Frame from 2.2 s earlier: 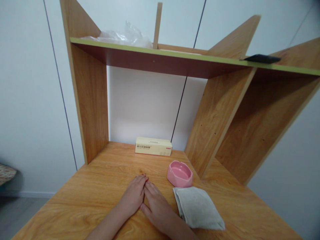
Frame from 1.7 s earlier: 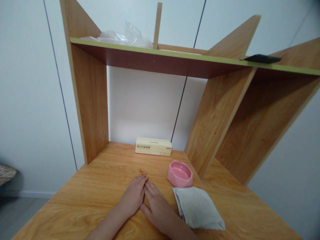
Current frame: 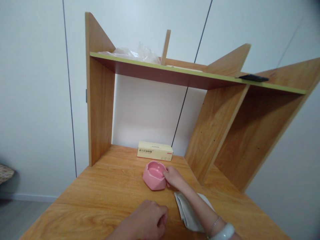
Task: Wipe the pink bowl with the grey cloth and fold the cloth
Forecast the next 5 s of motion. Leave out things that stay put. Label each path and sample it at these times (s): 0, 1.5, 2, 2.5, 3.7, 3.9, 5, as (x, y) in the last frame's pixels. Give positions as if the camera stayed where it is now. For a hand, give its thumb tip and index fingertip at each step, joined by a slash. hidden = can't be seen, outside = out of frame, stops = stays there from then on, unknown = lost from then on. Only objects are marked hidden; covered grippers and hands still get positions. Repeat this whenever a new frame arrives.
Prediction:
pink faceted bowl: (155, 175) (126, 170) stops
grey cloth: (191, 212) (189, 202) (127, 190) (114, 198) stops
right hand: (165, 173)/(162, 179) (177, 207)/(166, 199) (99, 206)/(105, 179) (155, 184)/(155, 178) (162, 193)/(163, 183) (162, 193)/(163, 183) unknown

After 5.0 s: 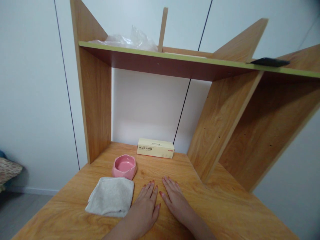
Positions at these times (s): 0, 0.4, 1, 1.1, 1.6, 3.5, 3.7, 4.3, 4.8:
grey cloth: (111, 197) (111, 197) (111, 197) (111, 197) (111, 197) (131, 192) (161, 186) (191, 180) (212, 171)

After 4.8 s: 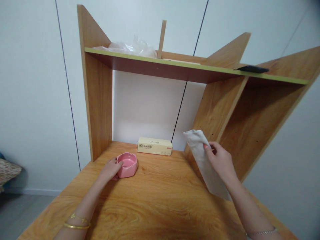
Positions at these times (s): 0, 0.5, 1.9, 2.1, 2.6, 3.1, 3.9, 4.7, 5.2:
pink faceted bowl: (126, 165) (133, 161) (155, 176) (157, 177) (158, 178) (156, 178) (155, 176) (160, 168) (155, 176)
grey cloth: (206, 164) (179, 176) (183, 191) (186, 193) (188, 188) (180, 179) (179, 181) (175, 180) (178, 180)
left hand: (122, 161)/(120, 162) (129, 159)/(129, 159) (157, 182)/(156, 163) (158, 184)/(158, 164) (160, 186)/(159, 166) (157, 181)/(152, 161) (156, 182)/(151, 167) (161, 183)/(150, 161) (154, 183)/(149, 170)
right hand: (205, 146)/(204, 147) (180, 165)/(179, 165) (159, 179)/(165, 169) (161, 175)/(168, 163) (166, 175)/(169, 162) (166, 176)/(168, 162) (165, 175)/(171, 163) (166, 171)/(163, 167) (166, 176)/(170, 163)

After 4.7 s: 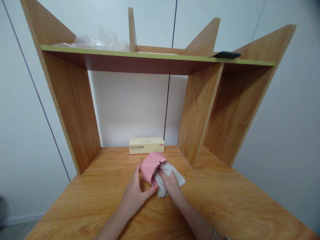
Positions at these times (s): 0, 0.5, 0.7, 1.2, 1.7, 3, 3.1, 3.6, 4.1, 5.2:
pink faceted bowl: (152, 168) (148, 177) (149, 177) (148, 177) (146, 174) (149, 175) (150, 171) (149, 178) stops
grey cloth: (169, 177) (172, 176) (173, 176) (175, 176) (173, 176) (175, 175) (175, 177) (176, 176) (176, 175) (177, 178)
left hand: (153, 184)/(140, 163) (148, 185)/(142, 172) (149, 185)/(141, 170) (148, 181)/(138, 163) (148, 182)/(141, 167) (148, 179)/(137, 162) (150, 181)/(139, 163) (149, 185)/(143, 173) (152, 186)/(144, 169) (148, 182)/(141, 164)
right hand: (159, 169)/(156, 166) (159, 175)/(163, 161) (159, 175)/(163, 159) (159, 173)/(160, 161) (160, 172)/(162, 159) (161, 172)/(165, 158) (161, 170)/(166, 157) (159, 175)/(165, 158) (159, 178)/(160, 160) (160, 175)/(161, 161)

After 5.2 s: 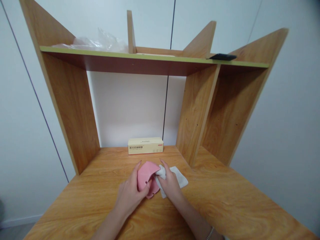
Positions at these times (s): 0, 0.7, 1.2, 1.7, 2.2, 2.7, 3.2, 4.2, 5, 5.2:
pink faceted bowl: (148, 178) (148, 179) (149, 180) (148, 172) (148, 179) (149, 176) (148, 178) (146, 173) (138, 173) (125, 166)
grey cloth: (175, 177) (164, 181) (176, 179) (173, 182) (177, 179) (178, 178) (175, 179) (176, 182) (165, 177) (158, 178)
left hand: (147, 182)/(140, 164) (147, 186)/(142, 167) (149, 187)/(143, 165) (151, 185)/(141, 167) (147, 186)/(143, 169) (149, 182)/(140, 163) (147, 182)/(142, 167) (150, 183)/(140, 164) (132, 170)/(134, 174) (121, 167)/(122, 172)
right hand: (159, 175)/(160, 161) (158, 173)/(164, 157) (159, 175)/(161, 159) (158, 171)/(159, 162) (158, 174)/(162, 159) (161, 173)/(162, 159) (159, 172)/(164, 158) (159, 172)/(160, 161) (152, 176)/(160, 159) (156, 173)/(156, 164)

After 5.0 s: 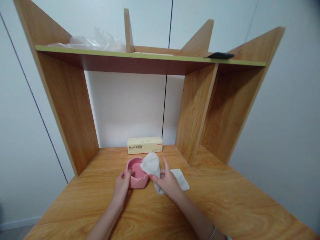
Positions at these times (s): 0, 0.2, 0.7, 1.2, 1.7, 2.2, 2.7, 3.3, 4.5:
pink faceted bowl: (137, 173) (124, 166) (111, 161) (142, 164) (171, 164) stops
grey cloth: (164, 176) (158, 177) (147, 196) (151, 202) (156, 198) (153, 197) (164, 202) (145, 204) hidden
left hand: (131, 170)/(133, 174) (121, 166)/(122, 172) (106, 163)/(109, 169) (138, 171)/(135, 161) (139, 177)/(139, 181) (134, 173)/(131, 181) (144, 182)/(147, 185) (131, 175)/(135, 176) (134, 181)/(137, 185)
right hand: (152, 175)/(159, 158) (156, 172)/(155, 163) (150, 200)/(145, 198) (154, 163)/(151, 158) (181, 162)/(176, 164) (176, 179)/(182, 183) (193, 196)/(197, 196) (154, 181)/(154, 162) unknown

